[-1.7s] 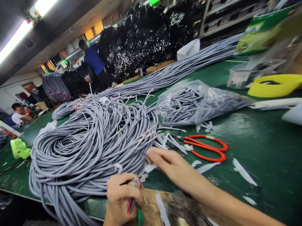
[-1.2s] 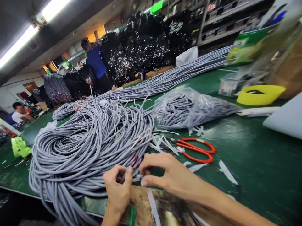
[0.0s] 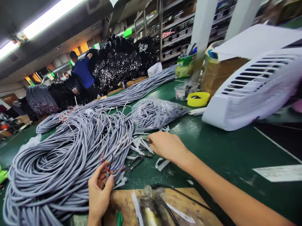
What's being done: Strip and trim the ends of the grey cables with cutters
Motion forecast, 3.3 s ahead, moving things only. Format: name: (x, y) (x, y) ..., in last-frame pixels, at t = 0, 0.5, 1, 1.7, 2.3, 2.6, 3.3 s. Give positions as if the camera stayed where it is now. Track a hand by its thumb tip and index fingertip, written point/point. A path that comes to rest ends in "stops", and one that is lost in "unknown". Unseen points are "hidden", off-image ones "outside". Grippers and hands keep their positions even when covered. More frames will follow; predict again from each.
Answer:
red-handled scissors: (151, 141) (155, 132) (135, 165) (130, 176) (132, 180) (132, 181) (130, 186)
grey cable: (108, 176) (105, 176) (106, 178) (109, 181) (105, 183) (107, 182) (109, 186)
left hand: (111, 174)/(106, 163) (106, 173)/(107, 167) (105, 179)/(109, 175) (107, 178)/(113, 180) (104, 181)/(111, 180) (106, 181)/(113, 180) (107, 182)/(115, 197)
right hand: (147, 144)/(150, 149) (148, 134)/(145, 134) (126, 163)/(134, 166) (114, 174)/(123, 177) (126, 176)/(126, 179) (129, 176)/(123, 177) (120, 176)/(126, 183)

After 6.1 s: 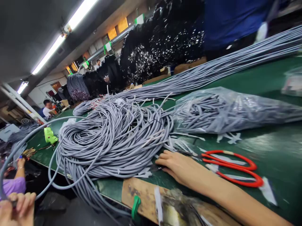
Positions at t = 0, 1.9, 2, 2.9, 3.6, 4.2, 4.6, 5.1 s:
grey cable: hidden (157, 168) (163, 170) (105, 170) (108, 151) (152, 171) (161, 161) (155, 160)
small black snips: hidden (183, 148) (183, 149) (179, 153) (166, 165) (179, 156) (187, 143) (178, 148)
right hand: (164, 166)/(159, 168) (161, 148)/(166, 156) unknown

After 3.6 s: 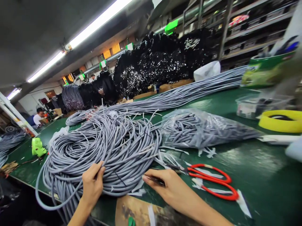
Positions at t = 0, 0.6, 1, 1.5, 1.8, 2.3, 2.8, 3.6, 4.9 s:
grey cable: (103, 165) (146, 188) (153, 177) (148, 176) (138, 171) (138, 170) (137, 171) (143, 175) (141, 175)
small black snips: (158, 181) (169, 172) (175, 160) (168, 164) (169, 178) (172, 198) hidden hidden hidden
thin dark pick tool: hidden hidden hidden hidden hidden (168, 160) (149, 169) hidden hidden
right hand: (144, 176)/(147, 188) (150, 173)/(146, 176) (154, 158)/(162, 169) (149, 158)/(156, 170) (152, 168)/(150, 169) (171, 168)/(166, 171) (149, 170)/(147, 175) (148, 174)/(148, 183) (148, 174)/(147, 182)

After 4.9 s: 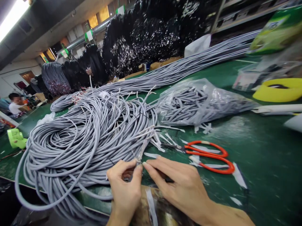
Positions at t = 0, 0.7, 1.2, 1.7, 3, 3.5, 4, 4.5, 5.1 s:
grey cable: (138, 163) (137, 166) (134, 161) (138, 162) (133, 162) (138, 163) (135, 167) (126, 154) (131, 159)
thin dark pick tool: hidden hidden hidden hidden (147, 161) (162, 169) hidden hidden (158, 166)
left hand: (139, 165)/(142, 166) (137, 167)/(144, 167) (133, 162)/(137, 164) (136, 163)/(141, 165) (134, 161)/(137, 161) (139, 166)/(144, 165) (133, 166)/(141, 165) (124, 158)/(129, 157) (132, 162)/(136, 162)
right hand: (148, 163)/(145, 170) (148, 164)/(145, 168) (149, 158)/(148, 164) (148, 162)/(145, 169) (154, 160)/(151, 166) (149, 159)/(147, 170) (148, 162)/(144, 169) (148, 177)/(144, 184) (143, 158)/(141, 164)

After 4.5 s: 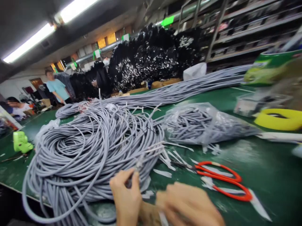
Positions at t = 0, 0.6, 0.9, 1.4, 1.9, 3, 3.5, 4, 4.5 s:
grey cable: (136, 169) (143, 175) (146, 176) (142, 174) (146, 176) (140, 175) (146, 179) (138, 174) (142, 176)
left hand: (134, 173)/(139, 172) (144, 179)/(148, 179) (148, 181)/(150, 180) (142, 175)/(146, 176) (147, 178)/(151, 184) (143, 172)/(141, 189) (149, 176)/(145, 194) (142, 172)/(139, 185) (144, 174)/(140, 190)
right hand: (167, 195)/(160, 204) (158, 174)/(154, 182) (157, 172)/(156, 185) (167, 175)/(162, 183) (159, 174)/(157, 185) (158, 173)/(157, 184) (153, 174)/(153, 189) (156, 178)/(153, 187) (153, 177)/(152, 191)

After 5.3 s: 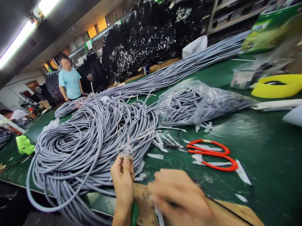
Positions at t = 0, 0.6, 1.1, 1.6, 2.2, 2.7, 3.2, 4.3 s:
grey cable: (127, 157) (132, 160) (141, 165) (139, 168) (136, 166) (136, 168) (134, 175) (133, 162)
thin dark pick tool: (159, 166) (160, 164) (157, 166) (157, 163) (159, 152) (157, 171) (157, 172) (166, 160)
left hand: (127, 155)/(129, 165) (133, 160)/(133, 172) (144, 164)/(144, 175) (141, 168)/(140, 178) (135, 161)/(135, 172) (137, 163)/(138, 157) (124, 154)/(127, 164) (134, 160)/(138, 169)
right hand: (151, 190)/(149, 197) (145, 156)/(142, 162) (148, 161)/(141, 165) (137, 165)/(145, 171) (150, 153)/(152, 162) (137, 174)/(143, 164) (140, 164)/(142, 169) (145, 158)/(145, 158)

